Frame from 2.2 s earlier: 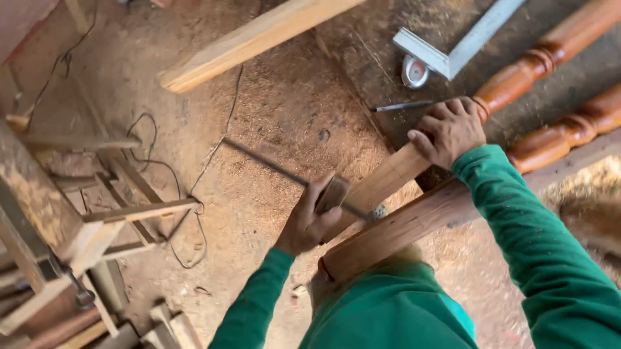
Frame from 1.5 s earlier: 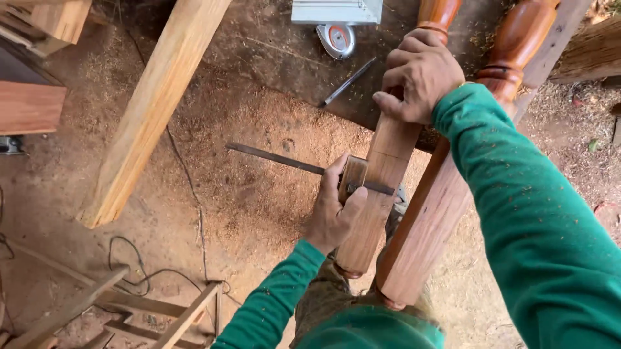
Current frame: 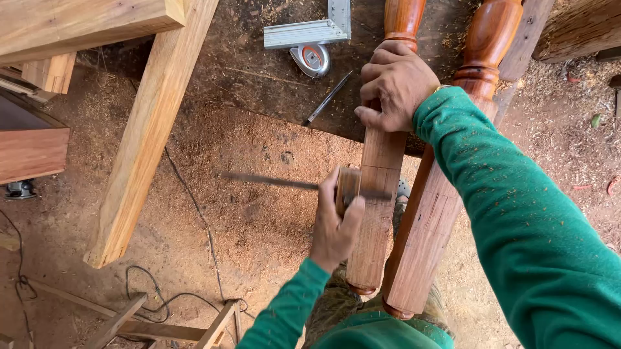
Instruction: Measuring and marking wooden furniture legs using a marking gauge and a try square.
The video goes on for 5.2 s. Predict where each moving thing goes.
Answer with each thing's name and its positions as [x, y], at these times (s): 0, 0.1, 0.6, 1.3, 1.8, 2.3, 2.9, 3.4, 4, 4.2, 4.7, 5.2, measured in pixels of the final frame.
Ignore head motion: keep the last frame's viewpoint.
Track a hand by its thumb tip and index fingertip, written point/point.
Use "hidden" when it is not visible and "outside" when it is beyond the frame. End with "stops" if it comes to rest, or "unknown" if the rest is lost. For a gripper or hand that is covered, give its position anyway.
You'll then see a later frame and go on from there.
wooden marking gauge with metal rod: [345, 189] [345, 193] [348, 178] [342, 201] [281, 284] [300, 243] [312, 240] [316, 235] [264, 150] [248, 75] [243, 58] [243, 58]
turned wooden furniture leg: [384, 150] [383, 152] [385, 154] [384, 156] [388, 137] [388, 137] [388, 137] [381, 138] [383, 132] [383, 132] [383, 132] [378, 151]
turned wooden furniture leg: [437, 199] [437, 199] [437, 199] [437, 199] [437, 199] [461, 144] [458, 151] [426, 172] [432, 149] [432, 141] [429, 140] [425, 163]
left hand: [358, 198]/[342, 165] [358, 200]/[342, 166] [361, 189]/[343, 156] [353, 214]/[338, 179] [298, 296]/[278, 268] [303, 263]/[300, 238] [325, 260]/[322, 237] [329, 258]/[317, 236] [268, 166]/[265, 137] [251, 110]/[254, 81] [287, 148]/[275, 120] [374, 279]/[355, 245]
right hand: [361, 111]/[373, 103] [360, 111]/[373, 103] [361, 113]/[373, 105] [363, 108]/[374, 104] [441, 186]/[461, 160] [432, 268]/[417, 245] [412, 284]/[412, 258] [363, 284]/[410, 272] [373, 273]/[398, 258] [387, 275]/[404, 257] [407, 272]/[407, 258] [389, 270]/[393, 253]

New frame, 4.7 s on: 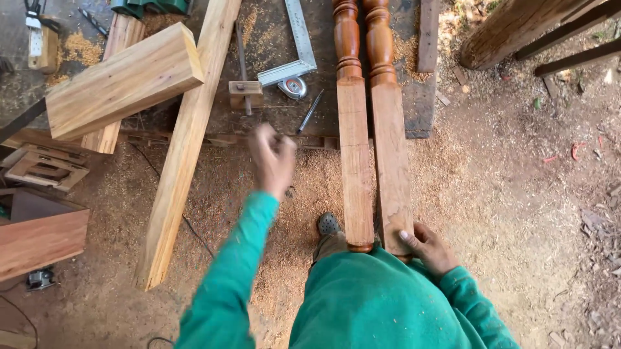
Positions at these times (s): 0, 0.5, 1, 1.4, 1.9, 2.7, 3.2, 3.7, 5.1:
turned wooden furniture leg: [352, 116] [353, 132] [352, 135] [357, 129] [359, 129] [354, 125] [351, 125] [358, 111] [349, 123]
turned wooden furniture leg: [389, 121] [387, 133] [386, 132] [386, 128] [387, 131] [405, 123] [411, 123] [413, 108] [390, 120]
left hand: [288, 143]/[276, 126] [374, 227]/[355, 212] [380, 229]/[342, 216] [380, 227]/[343, 202] [381, 226]/[346, 199] [368, 229]/[356, 200] [359, 227]/[353, 197] [359, 230]/[364, 199] [346, 216]/[333, 199]
right hand: [405, 231]/[404, 226] [388, 228]/[390, 219] [385, 228]/[388, 218] [374, 218]/[391, 214] [380, 216]/[391, 213] [422, 227]/[394, 219] [422, 222]/[403, 209] [408, 211]/[411, 208] [395, 195]/[405, 180]

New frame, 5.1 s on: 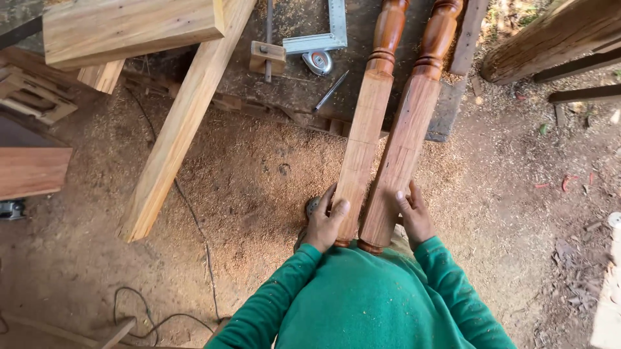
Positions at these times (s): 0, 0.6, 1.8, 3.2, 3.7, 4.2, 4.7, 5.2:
turned wooden furniture leg: [370, 111] [377, 108] [390, 98] [389, 97] [389, 97] [388, 104] [388, 102] [389, 95]
turned wooden furniture leg: [413, 116] [418, 114] [420, 108] [420, 104] [420, 104] [419, 113] [418, 111] [418, 105]
left hand: [349, 204]/[336, 185] [371, 217]/[348, 185] [354, 234]/[339, 228] [354, 227]/[340, 229] [354, 227]/[346, 227] [355, 232]/[340, 228] [361, 223]/[338, 229] [360, 223]/[341, 229]
right hand: [399, 193]/[410, 180] [391, 196]/[394, 181] [457, 102]/[418, 47] [446, 65]/[384, 55] [444, 68]/[385, 57] [436, 71]/[387, 59] [435, 70]/[385, 57] [439, 62]/[383, 57]

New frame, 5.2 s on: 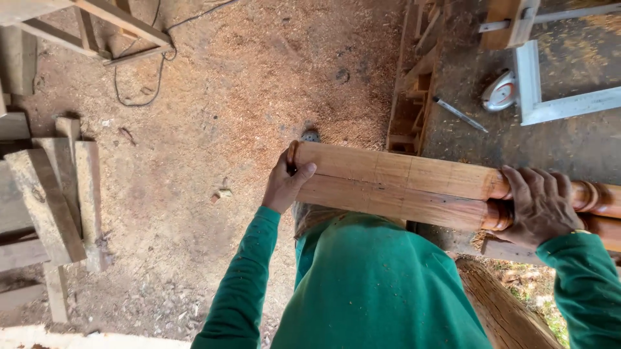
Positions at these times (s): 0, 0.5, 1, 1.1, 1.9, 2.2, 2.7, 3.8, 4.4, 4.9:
turned wooden furniture leg: [451, 178] [480, 176] stops
turned wooden furniture leg: [446, 210] [467, 216] stops
metal try square: [548, 110] [548, 110] [542, 119] [554, 126] [532, 192] [475, 231] outside outside outside outside
ballpoint pen: [461, 115] [461, 115] [461, 115] [471, 124] [375, 186] [358, 211] outside outside outside outside
left hand: [312, 169]/[300, 150] [369, 141]/[362, 125] [453, 119]/[452, 119] [439, 124]/[450, 119] [394, 196]/[401, 199] [379, 234]/[386, 236] outside/[486, 346] outside outside outside
right hand: [497, 225]/[507, 166] [527, 167]/[546, 130] [554, 127]/[549, 103] [566, 124]/[565, 112] [493, 233]/[511, 237] outside/[490, 286] outside outside outside outside

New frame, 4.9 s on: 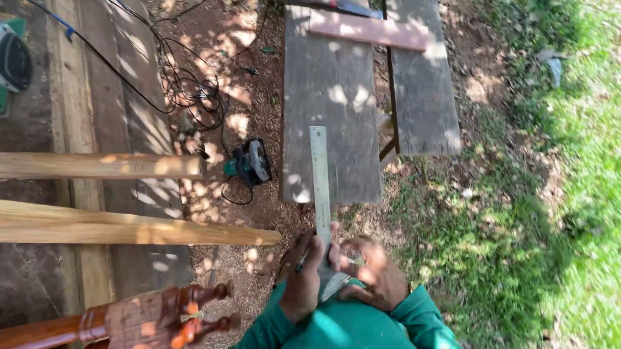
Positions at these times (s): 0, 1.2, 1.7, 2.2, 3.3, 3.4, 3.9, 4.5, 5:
metal try square: [322, 213] [327, 262] [346, 261] [327, 331] outside outside outside outside outside
ballpoint pen: [304, 257] hidden [379, 293] outside outside outside outside outside outside
left hand: [319, 240]/[338, 225] [360, 269]/[359, 276] [378, 270]/[377, 276] outside outside outside outside outside outside

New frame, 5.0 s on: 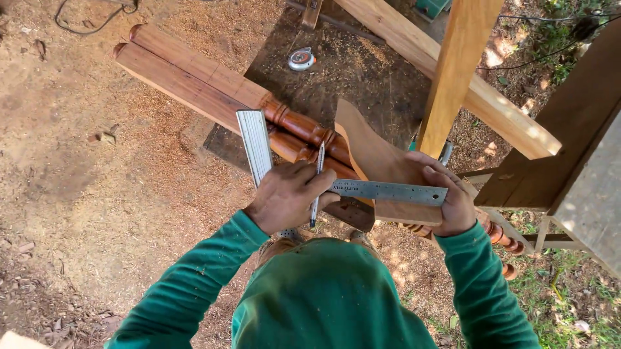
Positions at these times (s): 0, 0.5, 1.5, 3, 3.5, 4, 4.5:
metal try square: [354, 189] [341, 194] [310, 154] [198, 120] [224, 98] stops
ballpoint pen: [317, 184] [301, 187] [276, 192] [110, 112] [67, 45] [73, 8] [86, 12]
curved wooden piece: [380, 163] [368, 167] [379, 153] hidden hidden hidden hidden
left hand: [336, 193]/[331, 178] [321, 200]/[317, 180] [303, 178]/[292, 156] [130, 91]/[141, 93] [90, 42]/[86, 35] [87, 12]/[90, 0] [97, 20]/[100, 6]
right hand: [422, 170]/[410, 145] [412, 177]/[399, 157] [413, 154]/[411, 134] [250, 150]/[241, 149] [247, 111]/[245, 114] [232, 103]/[233, 107] [234, 102]/[235, 109]

